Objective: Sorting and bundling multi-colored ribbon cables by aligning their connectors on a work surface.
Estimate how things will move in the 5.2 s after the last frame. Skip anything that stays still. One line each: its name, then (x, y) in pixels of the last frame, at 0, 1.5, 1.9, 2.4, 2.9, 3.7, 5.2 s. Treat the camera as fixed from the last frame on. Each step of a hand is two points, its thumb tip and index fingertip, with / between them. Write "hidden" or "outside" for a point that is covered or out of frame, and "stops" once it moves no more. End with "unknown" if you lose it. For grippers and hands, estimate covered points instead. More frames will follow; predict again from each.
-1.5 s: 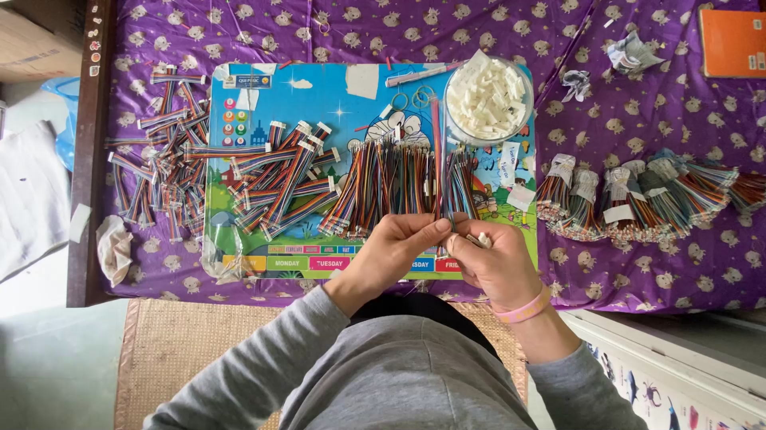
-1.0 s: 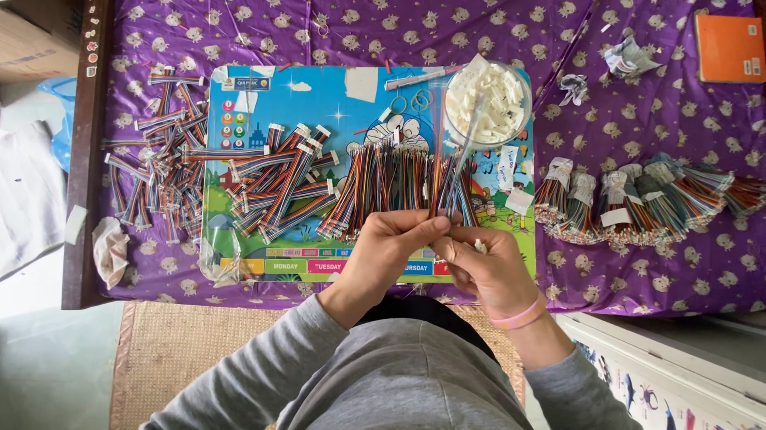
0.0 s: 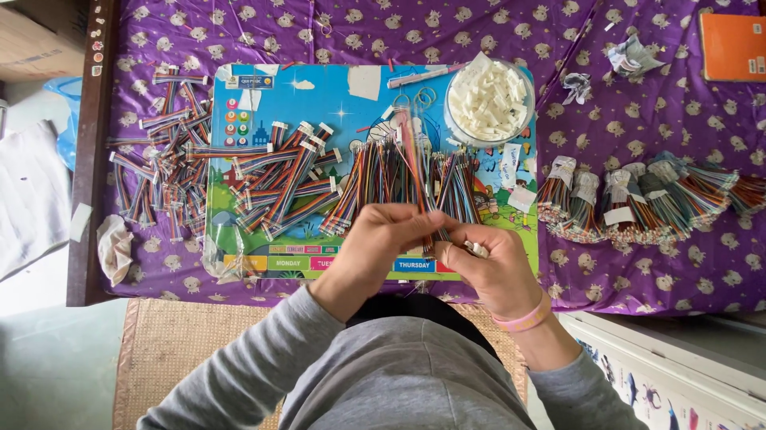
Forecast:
multi-colored ribbon cable: (416, 179) (406, 195) (414, 235) (412, 259) (397, 259) (394, 270) (366, 265)
handful of white plastic connectors: (476, 248) (469, 268) (496, 223) (480, 210) (479, 216) (462, 237) (484, 260)
left hand: (440, 202)/(426, 229) (405, 161)/(416, 174) (437, 182)/(441, 198) (449, 226)/(446, 240) (438, 224)/(439, 234) (431, 246)/(434, 257) (425, 256)/(428, 260)
right hand: (434, 245)/(438, 255) (429, 265)/(441, 285) (464, 205)/(461, 248) (437, 198)/(428, 209) (446, 200)/(436, 204) (454, 221)/(433, 203) (457, 247)/(442, 232)

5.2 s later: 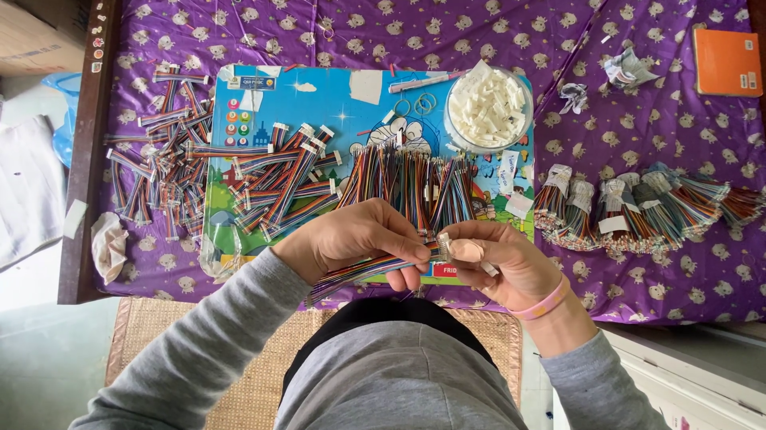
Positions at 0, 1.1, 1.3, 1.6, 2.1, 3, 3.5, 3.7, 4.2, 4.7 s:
multi-colored ribbon cable: (369, 268) (365, 259) (366, 259) (365, 261) (366, 263) (368, 268) (366, 261) (370, 258) (380, 244) (389, 220)
handful of white plastic connectors: (485, 265) (489, 262) (490, 268) (487, 271) (480, 249) (474, 251) (469, 257) (468, 252) (470, 243) (486, 255)
left hand: (428, 260)/(431, 264) (430, 254)/(430, 257) (427, 252)/(428, 258) (425, 259)/(426, 261) (428, 260)/(433, 262) (422, 252)/(423, 265) (416, 261)/(419, 279) (425, 250)/(417, 274) (425, 238)/(409, 254) (427, 220)/(420, 225)
right hand: (458, 252)/(444, 236) (453, 247)/(441, 230) (456, 248)/(442, 232) (453, 253)/(440, 239) (447, 256)/(443, 246) (442, 252)/(440, 244) (432, 264)/(429, 257) (438, 254)/(432, 246) (442, 242)/(438, 231) (457, 219)/(452, 216)

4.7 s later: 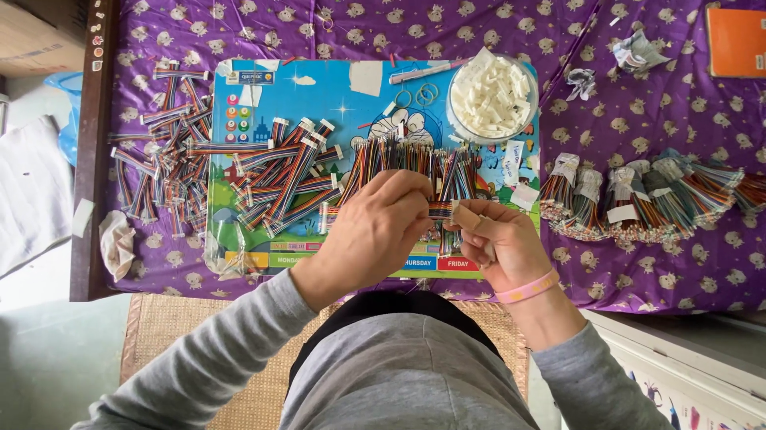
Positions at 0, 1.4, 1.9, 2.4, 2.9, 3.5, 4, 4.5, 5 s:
multi-colored ribbon cable: (389, 215) (265, 176) stops
multi-colored ribbon cable: hidden (473, 206) (459, 188) (437, 161) (415, 196) (420, 239) (418, 234) (399, 240) (399, 248)
handful of white plastic connectors: (488, 250) hidden hidden hidden hidden hidden hidden (477, 224) (475, 234)
left hand: (427, 215)/(420, 220) (371, 198)/(371, 187) (459, 207)/(468, 218) (456, 215)/(449, 234) (396, 127)/(411, 132) (460, 203)/(462, 209) (458, 202)/(460, 211) (440, 214)/(445, 221) (440, 225)/(443, 232)
right hand: (459, 213)/(454, 210) (469, 234)/(492, 243) (460, 226)/(467, 244) (451, 234)/(448, 242) (445, 255)/(434, 258) (461, 178)/(451, 179) (467, 176)/(459, 182) (462, 202)/(450, 189) (460, 206)/(445, 193)

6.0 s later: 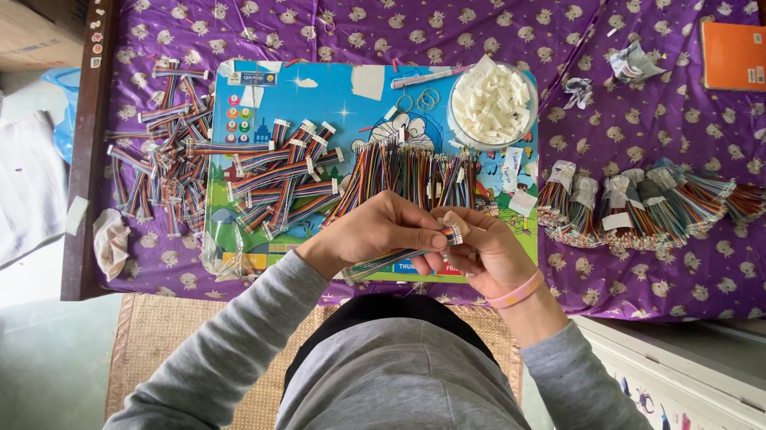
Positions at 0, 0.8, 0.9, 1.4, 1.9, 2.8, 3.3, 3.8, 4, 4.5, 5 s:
multi-colored ribbon cable: (395, 257) (379, 258) (379, 258) (378, 257) (381, 253) (388, 235) (379, 231) (298, 200) (284, 202) stops
multi-colored ribbon cable: hidden hidden hidden hidden hidden hidden hidden hidden (473, 207) (492, 198) (459, 171)
handful of white plastic connectors: (467, 248) (492, 241) (492, 242) (492, 239) (485, 236) (484, 235) (480, 239) hidden hidden hidden hidden
left hand: (445, 246)/(450, 251) (435, 250)/(437, 253) (437, 250)/(439, 253) (437, 251)/(435, 254) (436, 246)/(432, 256) (436, 230)/(425, 249) (426, 227)/(419, 235) (354, 184)/(351, 188) (348, 181)/(343, 163) (445, 223)/(448, 235) (460, 229)/(449, 250)
right hand: (450, 219)/(435, 219) (463, 244)/(449, 226) (461, 246)/(449, 227) (459, 243)/(446, 225) (451, 240)/(445, 231) (459, 243)/(447, 221) (450, 238)/(443, 228) (484, 210)/(475, 226) (475, 240)/(477, 244) (492, 228)/(489, 234) (458, 233)/(446, 237)

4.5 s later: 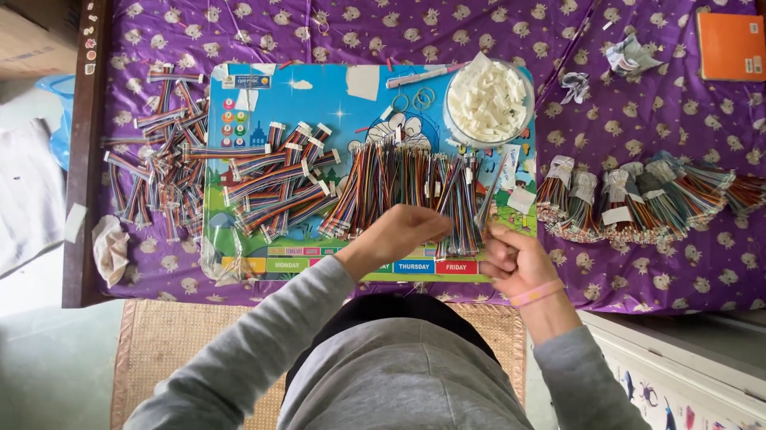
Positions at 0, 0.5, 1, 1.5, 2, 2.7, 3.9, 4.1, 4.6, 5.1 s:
multi-colored ribbon cable: (491, 193) (457, 168) (430, 176) (414, 251) (410, 257) (404, 243) (399, 230) (393, 231) (384, 227) (383, 227)
handful of white plastic connectors: hidden hidden hidden hidden hidden hidden (484, 219) (483, 207) (493, 230) (492, 232)
left hand: (444, 220)/(447, 233) (459, 227)/(449, 248) (448, 185)/(457, 201) (463, 206)/(460, 219) (454, 219)/(456, 232) (446, 206)/(453, 217) (450, 221)/(459, 226) (440, 223)/(448, 226) (434, 223)/(437, 228) (435, 224)/(436, 228)
right hand: (492, 225)/(489, 231) (457, 231)/(445, 235) (438, 244)/(435, 259) (456, 185)/(445, 201) (458, 195)/(448, 196) (466, 182)/(445, 190) (461, 203)/(445, 179) (457, 217)/(445, 199) (465, 213)/(447, 200) (465, 216)/(449, 199)

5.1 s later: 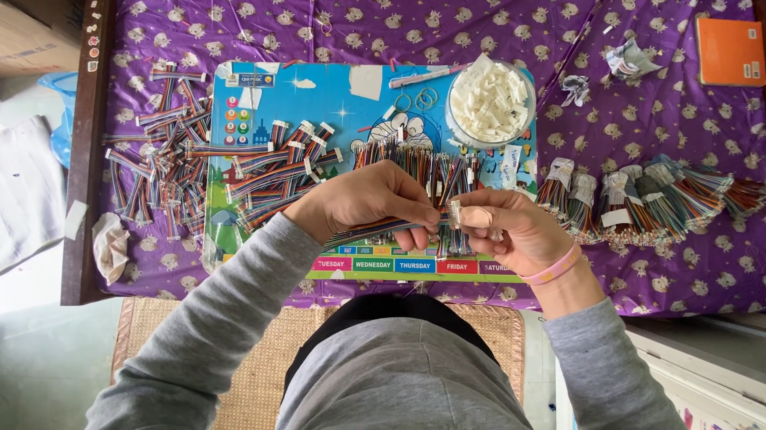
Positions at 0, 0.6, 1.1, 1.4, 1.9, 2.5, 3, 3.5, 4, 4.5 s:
multi-colored ribbon cable: (387, 226) (385, 231) (384, 233) (382, 232) (373, 225) (245, 190) stops
multi-colored ribbon cable: hidden hidden hidden hidden hidden (470, 204) (466, 188) (438, 173) (415, 204) (421, 250)
handful of white plastic connectors: (494, 233) (494, 214) (487, 227) (482, 225) (468, 226) hidden hidden hidden hidden hidden
left hand: (439, 223)/(439, 227) (437, 226)/(437, 236) (430, 236)/(432, 253) (434, 227)/(428, 247) (422, 221)/(414, 239) (395, 201)/(392, 195) (451, 208)/(461, 215) (456, 222)/(453, 243) (407, 141)/(421, 151) (458, 221)/(448, 235)
right hand: (467, 216)/(452, 199) (459, 222)/(449, 208) (443, 231)/(444, 223) (444, 229)/(445, 219) (439, 227)/(432, 217) (470, 246)/(476, 252) (458, 232)/(449, 234) (436, 237)/(439, 257) (425, 269)/(433, 293) (451, 186)/(444, 203)

